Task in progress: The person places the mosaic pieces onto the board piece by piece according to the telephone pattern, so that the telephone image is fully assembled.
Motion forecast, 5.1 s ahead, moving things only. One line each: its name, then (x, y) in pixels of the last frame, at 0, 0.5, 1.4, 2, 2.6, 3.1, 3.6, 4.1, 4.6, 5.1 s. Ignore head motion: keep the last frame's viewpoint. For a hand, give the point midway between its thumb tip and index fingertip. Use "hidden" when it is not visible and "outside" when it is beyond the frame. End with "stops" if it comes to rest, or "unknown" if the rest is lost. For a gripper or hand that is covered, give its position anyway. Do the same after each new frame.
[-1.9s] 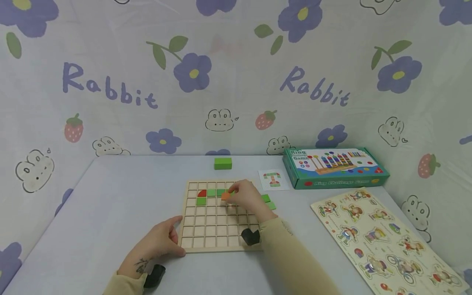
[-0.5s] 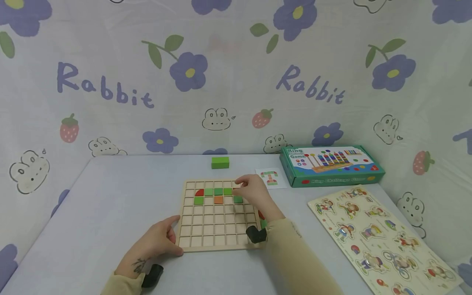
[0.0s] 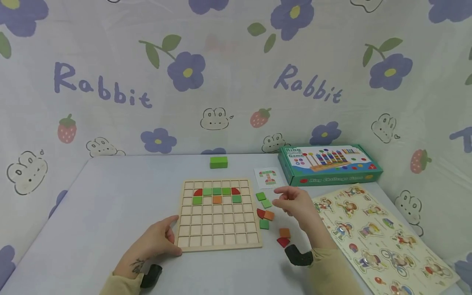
orange square tile: (285, 233) (285, 233) (283, 228) (243, 205) (219, 207) stops
right hand: (273, 191) (291, 222) (285, 222) (248, 201) (227, 202) (226, 203) (231, 197) (267, 195) (274, 209) (273, 211)

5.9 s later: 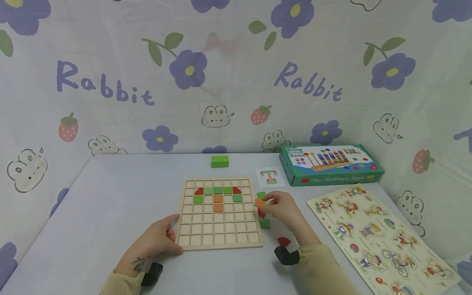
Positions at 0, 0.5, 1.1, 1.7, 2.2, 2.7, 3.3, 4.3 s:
orange square tile: (260, 203) (223, 214) (219, 217) stops
red quarter-circle tile: (284, 241) (284, 241) (284, 241) (284, 241) (284, 241) (284, 241) (282, 241) (249, 215)
right hand: (263, 200) (230, 208) (228, 211) (228, 209) (251, 197) (283, 224) (284, 232) (254, 207)

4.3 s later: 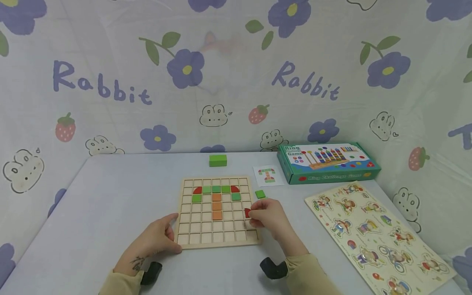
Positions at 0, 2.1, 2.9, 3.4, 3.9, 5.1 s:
red quarter-circle tile: (248, 213) (227, 215) stops
red quarter-circle tile: (260, 211) (260, 211) (260, 210) (236, 198) (203, 210) (205, 218)
right hand: (253, 205) (265, 200) (264, 206) (241, 191) (212, 203) (213, 210)

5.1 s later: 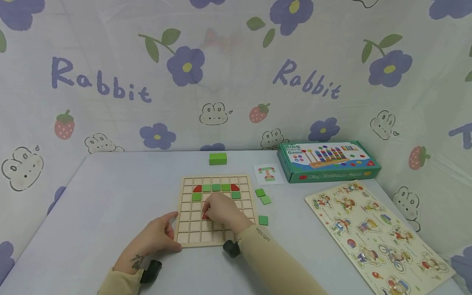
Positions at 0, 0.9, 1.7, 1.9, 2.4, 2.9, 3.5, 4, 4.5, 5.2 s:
teal-green square tile: (263, 220) (263, 220) (263, 220) (263, 220) (241, 217) (230, 221) stops
right hand: (213, 208) (261, 193) (267, 215) (268, 215) (247, 212) (237, 216) (235, 218) (252, 194) (268, 197) (265, 191)

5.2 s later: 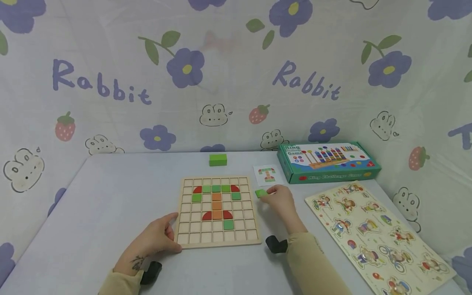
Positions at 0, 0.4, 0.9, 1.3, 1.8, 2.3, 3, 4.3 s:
light green square tile: (262, 193) (231, 205) (219, 224) (217, 225) (216, 225) (217, 225) (217, 225) hidden
green square tile: (260, 194) (260, 194) (260, 194) (260, 194) (260, 194) (260, 194) (260, 193) (207, 222)
right hand: (265, 192) (237, 202) (226, 218) (225, 220) (224, 218) (256, 183) (264, 190) (217, 215)

